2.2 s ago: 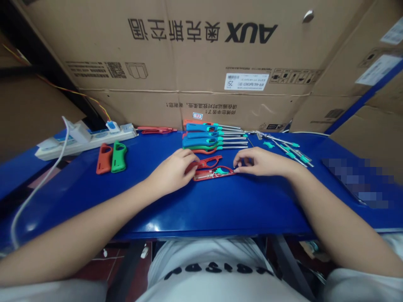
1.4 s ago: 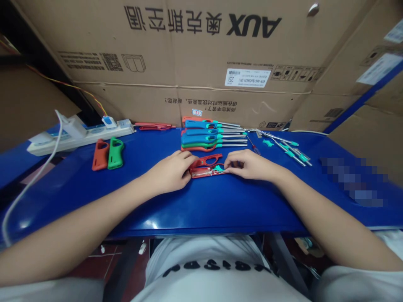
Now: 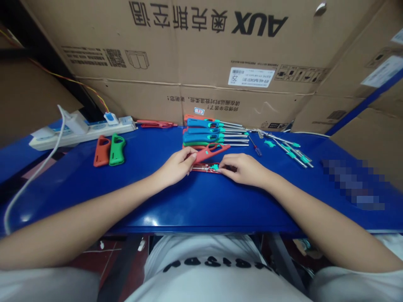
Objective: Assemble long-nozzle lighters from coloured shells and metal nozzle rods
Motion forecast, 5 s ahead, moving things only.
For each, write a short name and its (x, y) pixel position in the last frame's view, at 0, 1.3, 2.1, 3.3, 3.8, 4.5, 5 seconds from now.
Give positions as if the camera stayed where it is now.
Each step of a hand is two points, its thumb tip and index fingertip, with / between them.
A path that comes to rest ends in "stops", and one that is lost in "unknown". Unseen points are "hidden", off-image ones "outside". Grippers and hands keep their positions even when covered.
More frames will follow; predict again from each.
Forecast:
red lighter body with green trigger: (207, 169) (210, 171) (211, 170) (210, 166) (210, 164) (208, 155) (208, 166)
red shell cover half: (210, 153) (210, 167) (210, 168) (210, 164) (210, 162) hidden hidden
metal nozzle rod with green collar: hidden hidden hidden hidden hidden (244, 149) (231, 163)
left hand: (197, 154)/(197, 160) (207, 161)/(210, 161) (204, 176)/(207, 167) (208, 169)/(203, 170) (208, 169)/(210, 161) (202, 162)/(203, 157) (206, 172)/(206, 170)
right hand: (220, 170)/(220, 172) (221, 171)/(214, 158) (216, 177)/(213, 165) (222, 169)/(220, 166) (226, 162)/(222, 159) (239, 153)/(239, 153) (231, 163)/(227, 164)

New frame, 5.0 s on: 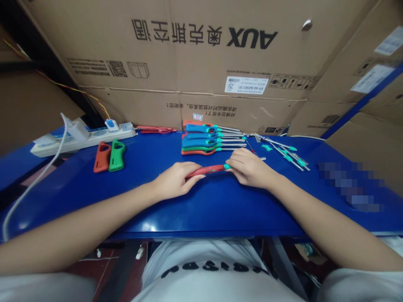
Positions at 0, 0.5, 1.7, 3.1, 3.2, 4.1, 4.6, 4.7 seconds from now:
red lighter body with green trigger: (207, 171) (208, 176) (216, 177) (216, 186) (218, 183) (225, 182) stops
metal nozzle rod with green collar: (229, 167) (229, 173) (256, 175) (255, 171) (258, 171) (269, 170) stops
small screwdriver with dark red handle: (251, 148) (251, 148) (253, 147) (170, 161) (181, 153) (224, 142) stops
left hand: (205, 177)/(205, 175) (204, 181)/(204, 179) (204, 182)/(208, 172) (211, 194)/(219, 183) (212, 193)/(217, 180) (207, 165)/(206, 164) stops
right hand: (229, 168)/(225, 169) (228, 172)/(227, 176) (254, 154)/(252, 144) (184, 154)/(186, 158) (196, 142)/(196, 149) (231, 122)/(230, 137) (234, 124)/(230, 138) (235, 124)/(231, 138)

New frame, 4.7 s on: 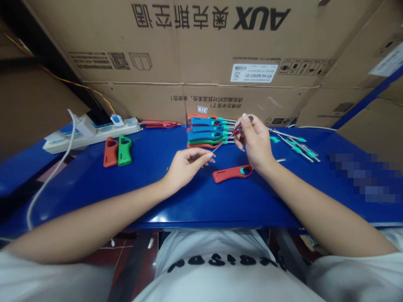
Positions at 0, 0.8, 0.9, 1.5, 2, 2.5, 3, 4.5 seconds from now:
red lighter body with green trigger: (232, 174) (232, 174) (232, 174) (225, 175) (225, 176) (230, 174) stops
small screwdriver with dark red handle: (234, 133) (232, 136) (234, 136) (223, 149) (219, 152) (223, 153) (221, 154) (218, 155)
left hand: (216, 155)/(214, 157) (218, 163)/(216, 164) (219, 165)/(218, 165) (220, 184)/(223, 168) (218, 184)/(220, 176) stops
right hand: (245, 112)/(239, 128) (230, 121)/(227, 123) (227, 131)/(228, 115) (219, 152)/(210, 137) (215, 155)/(203, 142) (215, 150)/(210, 143) (220, 146)/(208, 143) (215, 155)/(207, 148)

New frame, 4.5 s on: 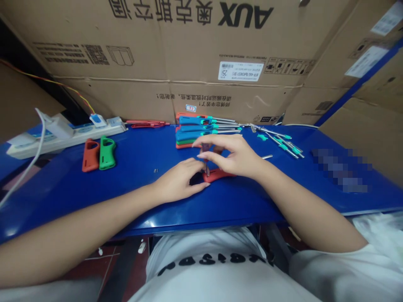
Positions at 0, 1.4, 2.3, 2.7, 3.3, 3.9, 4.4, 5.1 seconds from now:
red lighter body with green trigger: (219, 175) (222, 175) (218, 125) (198, 104) (192, 108) stops
metal nozzle rod with green collar: (266, 158) (279, 159) (257, 134) (234, 106) (226, 113) (225, 115) stops
small screwdriver with dark red handle: (206, 155) hidden (309, 92) (298, 115) (277, 129) (272, 133) (260, 137) (260, 137)
red shell half with slot: (147, 122) (147, 122) (147, 122) (147, 122) (147, 122) (147, 122) (148, 119) (134, 67)
red shell half: (147, 126) (147, 126) (147, 126) (147, 126) (147, 126) (147, 126) (148, 123) (138, 79)
left hand: (208, 184)/(208, 177) (212, 184)/(213, 176) (194, 134)/(212, 120) (185, 108)/(188, 99) (181, 112)/(185, 104) (179, 113)/(183, 104) (141, 130)/(144, 121) (141, 106)/(142, 102)
right hand: (202, 155)/(194, 149) (208, 151)/(204, 154) (278, 110)/(278, 111) (270, 123)/(269, 125) (258, 137)/(258, 138) (255, 142)/(255, 140) (252, 140)/(254, 135) (256, 127)/(254, 117)

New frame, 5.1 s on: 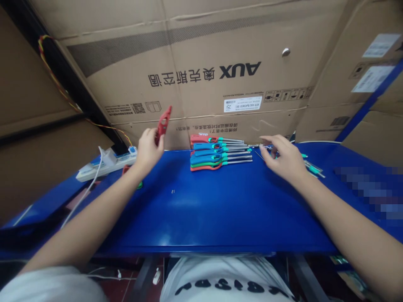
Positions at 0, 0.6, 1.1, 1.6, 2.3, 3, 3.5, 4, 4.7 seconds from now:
red shell half with slot: (163, 125) (225, 184) (220, 183) (220, 182) (230, 198) (228, 197) (217, 196) stops
red shell half: (164, 127) (225, 186) (220, 185) (220, 180) (223, 181) (224, 184) (218, 183) stops
igniter tube with white wires: hidden hidden hidden hidden hidden (288, 149) (255, 151) (227, 173) (231, 195)
left hand: (165, 139)/(166, 135) (222, 191)/(227, 185) (221, 191)/(224, 176) (219, 189)/(220, 176) (220, 185)/(219, 177) (217, 203)/(217, 198) (204, 202)/(205, 197) (216, 186)/(217, 170) (213, 190)/(216, 191)
right hand: (262, 149)/(259, 140) (237, 194)/(237, 189) (236, 186)/(239, 184) (237, 182)/(239, 183) (241, 187)/(254, 188) (291, 154)/(292, 155) (260, 156)/(262, 154) (238, 176)/(236, 174) (242, 193)/(243, 195)

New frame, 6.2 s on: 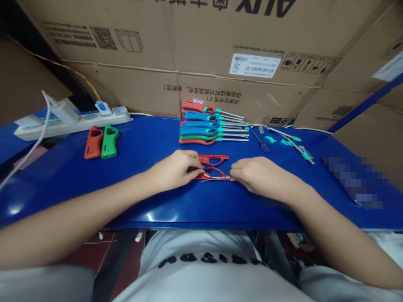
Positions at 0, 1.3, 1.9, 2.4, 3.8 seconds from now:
left hand: (202, 170)/(205, 172) (203, 181)/(215, 168) (205, 185)/(214, 177) (208, 180)/(212, 179) (210, 182)/(211, 183)
right hand: (235, 176)/(239, 184) (232, 176)/(230, 175) (222, 184)/(222, 181) stops

